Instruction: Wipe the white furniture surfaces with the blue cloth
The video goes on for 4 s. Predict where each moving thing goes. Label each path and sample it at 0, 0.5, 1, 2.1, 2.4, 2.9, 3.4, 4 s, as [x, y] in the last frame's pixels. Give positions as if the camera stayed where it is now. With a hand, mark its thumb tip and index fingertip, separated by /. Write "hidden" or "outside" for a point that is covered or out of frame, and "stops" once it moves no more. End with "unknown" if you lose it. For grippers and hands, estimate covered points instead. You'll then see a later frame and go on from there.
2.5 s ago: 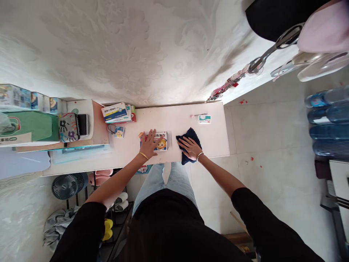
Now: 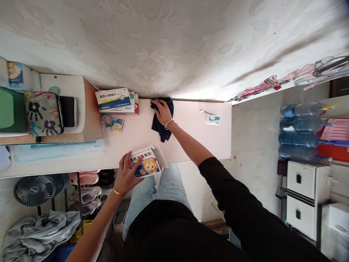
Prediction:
dark blue cloth: [162, 119] [169, 120] [165, 119] [166, 120] [165, 120] [164, 119] [166, 120] [176, 121]
right hand: [157, 111]/[151, 102] [166, 111]/[163, 102] [162, 107]/[158, 100] [162, 113]/[158, 101] [161, 111]/[156, 100] [161, 110]/[156, 102] [162, 110]/[158, 100] [174, 113]/[178, 102]

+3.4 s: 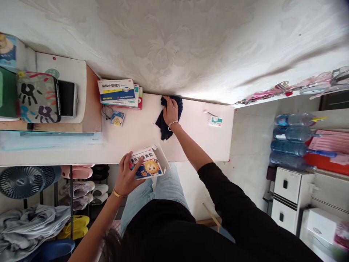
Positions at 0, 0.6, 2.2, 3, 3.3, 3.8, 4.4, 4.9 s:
dark blue cloth: [169, 117] [179, 119] [194, 140] [200, 156] [202, 163] [208, 148] stops
cartoon lion medicine box: [147, 163] [146, 161] [108, 184] [119, 175] [158, 138] [176, 114] [185, 106] [182, 106]
left hand: [144, 175]/[143, 157] [144, 172]/[141, 155] [114, 192]/[97, 180] [125, 186]/[114, 173] [157, 152]/[158, 130] [169, 128]/[176, 107] [178, 121]/[189, 100] [122, 127]/[115, 119]
right hand: [166, 107]/[163, 96] [178, 111]/[182, 99] [184, 144]/[186, 133] [133, 178]/[125, 182] [210, 164]/[204, 158] [204, 152]/[209, 144] stops

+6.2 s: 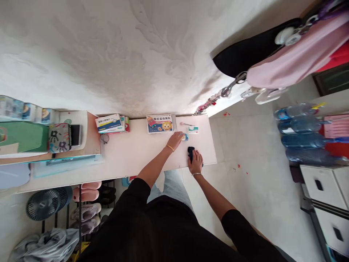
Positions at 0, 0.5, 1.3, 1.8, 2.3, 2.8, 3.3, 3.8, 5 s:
stack of white and blue medicine boxes: [111, 124] [111, 124] [114, 123] [115, 125] [120, 128] [128, 127] [157, 119] [163, 121] [161, 120]
small colorful toy: [151, 121] [151, 121] [151, 121] [151, 121] [151, 121] [151, 121] [155, 133] [153, 137] [198, 140]
left hand: [180, 140]/[185, 135] [113, 146]/[107, 138] [115, 131]/[111, 114] [114, 134]/[119, 117] [119, 137]/[125, 120] [127, 136]/[133, 117] [155, 130]/[162, 109] [161, 130]/[171, 111] [153, 132]/[149, 130]
right hand: [189, 157]/[192, 150] [188, 157]/[192, 150] [188, 157]/[192, 150] [188, 157]/[192, 150] [188, 157]/[192, 150] [161, 137]/[163, 128] [156, 135]/[157, 131] [154, 142]/[154, 140] [170, 134]/[175, 130]

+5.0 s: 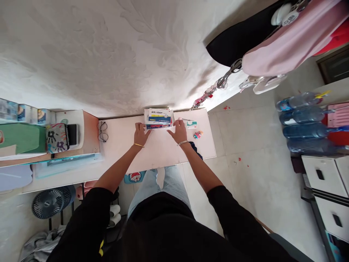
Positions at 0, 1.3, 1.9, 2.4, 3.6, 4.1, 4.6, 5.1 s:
dark blue cloth: [195, 150] [190, 152] [179, 156] [141, 137] [126, 153] [117, 129] [130, 155] [125, 168]
thin-framed eyeglasses: [103, 132] [103, 132] [104, 140] [104, 162] [61, 187] [76, 187] [73, 193] [80, 200]
left hand: [151, 129]/[147, 127] [115, 139]/[103, 131] [114, 146]/[107, 138] [118, 167]/[110, 162] [84, 182]/[97, 169] [96, 179]/[96, 179] [91, 182]/[95, 180] [100, 188]/[100, 187]
right hand: [169, 130]/[173, 126] [190, 147]/[196, 139] [174, 160]/[175, 152] [134, 135]/[138, 126] [120, 160]/[113, 161] [110, 131]/[101, 128] [125, 157]/[118, 156] [114, 177]/[107, 178]

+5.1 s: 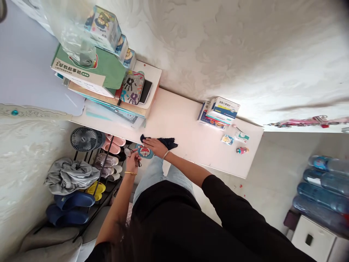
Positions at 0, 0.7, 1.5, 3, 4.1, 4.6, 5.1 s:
dark blue cloth: [162, 143] [184, 144] [167, 149] [181, 140] [166, 106] [181, 124] [182, 128]
thin-framed eyeglasses: [134, 156] [136, 157] [149, 135] [166, 102] [154, 129] [164, 124] [164, 125]
left hand: [138, 151]/[136, 149] [141, 153]/[140, 152] [155, 140]/[150, 135] [164, 112]/[165, 102] [153, 135]/[151, 126] [166, 133]/[161, 122] [124, 118]/[111, 113]
right hand: [148, 147]/[141, 144] [181, 153]/[178, 144] [167, 156]/[159, 153] [181, 143]/[176, 133] [163, 102]/[157, 96] [180, 124]/[175, 115] [181, 128]/[177, 120]

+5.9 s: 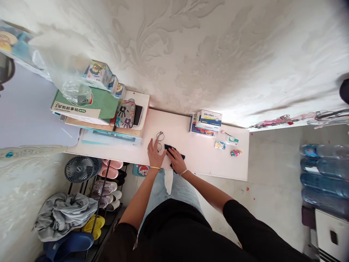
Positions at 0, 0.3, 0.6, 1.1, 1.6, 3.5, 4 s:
dark blue cloth: [174, 154] [173, 136] [159, 121] [163, 158] [196, 160] [121, 155] [163, 159]
thin-framed eyeglasses: [159, 141] [155, 142] [147, 151] [157, 124] [154, 122] stops
left hand: [160, 149]/[155, 140] [155, 151]/[153, 141] [150, 158]/[145, 151] [157, 132]/[155, 123] [167, 145]/[164, 135] [122, 153]/[117, 148] [166, 161]/[161, 153]
right hand: [173, 158]/[166, 152] [171, 134]/[167, 126] [156, 120]/[150, 113] [159, 164]/[151, 162] [192, 167]/[189, 158] unknown

